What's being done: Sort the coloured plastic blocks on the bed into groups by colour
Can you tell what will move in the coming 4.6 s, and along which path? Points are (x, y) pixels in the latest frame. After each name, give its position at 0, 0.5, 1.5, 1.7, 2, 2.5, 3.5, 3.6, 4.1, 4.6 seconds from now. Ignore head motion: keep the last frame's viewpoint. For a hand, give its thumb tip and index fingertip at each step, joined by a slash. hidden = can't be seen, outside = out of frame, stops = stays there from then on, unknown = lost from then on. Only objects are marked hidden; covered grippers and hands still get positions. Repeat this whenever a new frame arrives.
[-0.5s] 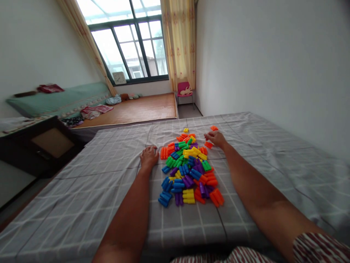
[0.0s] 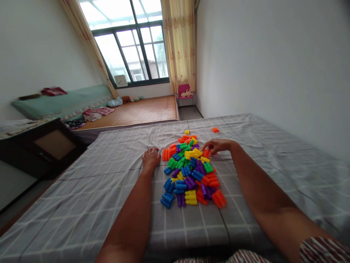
orange plastic block: (206, 153) (225, 137) (220, 128) stops
orange plastic block: (194, 138) (194, 138) (194, 138) (194, 138) (194, 138) (202, 134) (209, 128) stops
orange plastic block: (186, 138) (186, 138) (186, 138) (186, 138) (186, 138) (186, 138) (186, 138) (186, 138) (186, 138) (199, 133)
right hand: (211, 155)/(204, 149) (223, 140)/(229, 136) (222, 132)/(220, 127) (220, 132)/(219, 126) (200, 135)/(196, 133) (204, 137)/(200, 133) (209, 130)/(207, 123) (210, 131)/(207, 125) (189, 135)/(186, 134) (199, 134)/(201, 132)

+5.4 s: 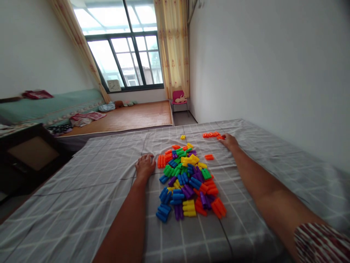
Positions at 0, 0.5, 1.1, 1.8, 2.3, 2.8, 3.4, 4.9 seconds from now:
orange plastic block: (185, 148) (185, 148) (188, 143) (218, 139) (213, 143) (222, 129) (217, 130) (216, 134)
right hand: (220, 140)/(222, 138) (200, 140)/(199, 139) (191, 148)/(187, 142) (216, 144)/(215, 138) (213, 146)/(212, 142) (218, 131)/(221, 128) (212, 131)/(216, 130) (178, 146)/(178, 145)

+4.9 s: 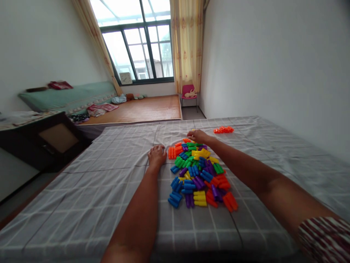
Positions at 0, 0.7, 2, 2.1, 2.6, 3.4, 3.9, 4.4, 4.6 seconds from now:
orange plastic block: (187, 140) (218, 141) hidden hidden hidden hidden hidden hidden hidden
orange plastic block: (179, 145) (179, 145) (179, 145) (178, 145) (211, 138) (214, 132) (236, 129) stops
right hand: (189, 139)/(188, 138) (220, 137)/(220, 137) (183, 142)/(182, 140) (178, 150)/(178, 147) (209, 137)/(207, 137) (215, 135)/(212, 130) (239, 131)/(235, 128) (227, 124)/(223, 120) (193, 136)/(189, 135)

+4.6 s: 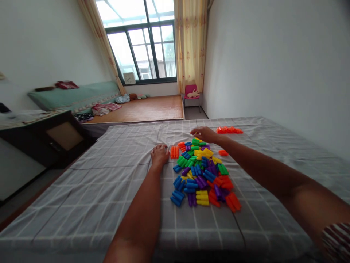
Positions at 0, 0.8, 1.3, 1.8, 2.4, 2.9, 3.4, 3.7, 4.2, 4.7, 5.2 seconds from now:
orange plastic block: (223, 153) (223, 153) (223, 153) (223, 153) (220, 133) (223, 137) stops
orange plastic block: (182, 146) (207, 130) (240, 128) (240, 130) (240, 130) (240, 130) hidden hidden hidden hidden hidden
yellow plastic block: (208, 153) (208, 153) (208, 153) (208, 153) (208, 153) (200, 148) (225, 144) (233, 147) (229, 145) (231, 150) (231, 150)
yellow plastic block: hidden hidden hidden hidden hidden hidden (195, 158) (195, 158) (195, 158) (195, 158) (234, 141)
right hand: (196, 135)/(192, 134) (208, 129)/(209, 127) (240, 127)/(242, 128) (227, 139)/(225, 138) (217, 135)/(222, 135) (198, 153)/(196, 148) (222, 145)/(226, 143) (232, 151)/(234, 146) (230, 149)/(231, 146) (204, 151)/(201, 147) (230, 135)/(232, 136)

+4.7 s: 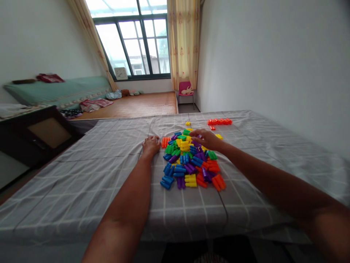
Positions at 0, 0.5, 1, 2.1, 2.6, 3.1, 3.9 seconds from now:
yellow plastic block: (185, 147) (221, 131) (226, 135) hidden hidden hidden hidden
yellow plastic block: hidden hidden hidden (194, 136) (219, 123) (215, 134) (217, 133)
left hand: (159, 142)/(158, 139) (159, 141)/(158, 139) (159, 141)/(158, 138) (171, 130)/(173, 129) (182, 139)/(181, 135) (179, 139)/(178, 132) (182, 139)/(181, 136)
right hand: (193, 139)/(190, 137) (218, 125)/(220, 126) (230, 128)/(230, 130) (200, 134)/(198, 129) (217, 123)/(219, 121) (215, 133)/(214, 131) (218, 137)/(214, 130)

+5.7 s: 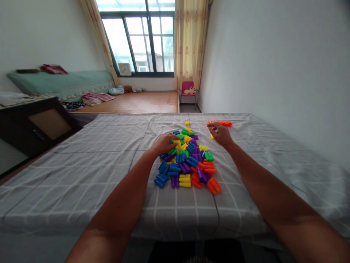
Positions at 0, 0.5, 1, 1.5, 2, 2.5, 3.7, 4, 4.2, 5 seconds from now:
yellow plastic block: (177, 144) (177, 146) (189, 136) (218, 143) (217, 143) (217, 142) (217, 142) (217, 142) (217, 142) hidden
yellow plastic block: (187, 139) (187, 139) (187, 139) (187, 139) (187, 139) (189, 138) (219, 138) (217, 138) (216, 137) hidden
left hand: (177, 145)/(180, 141) (177, 151)/(180, 146) (181, 136)/(183, 137) (165, 134)/(167, 135) (175, 139)/(178, 138) (175, 140)/(176, 142) (174, 140)/(175, 142) (174, 138)/(176, 141) (177, 140)/(180, 139) (183, 149)/(188, 145)
right hand: (210, 129)/(207, 127) (195, 139)/(192, 137) (196, 137)/(194, 134) (215, 142)/(220, 141) (203, 135)/(202, 134) (192, 139)/(192, 134) (218, 137)/(224, 138) (213, 138)/(221, 140) (213, 132)/(219, 135) (193, 147)/(194, 146)

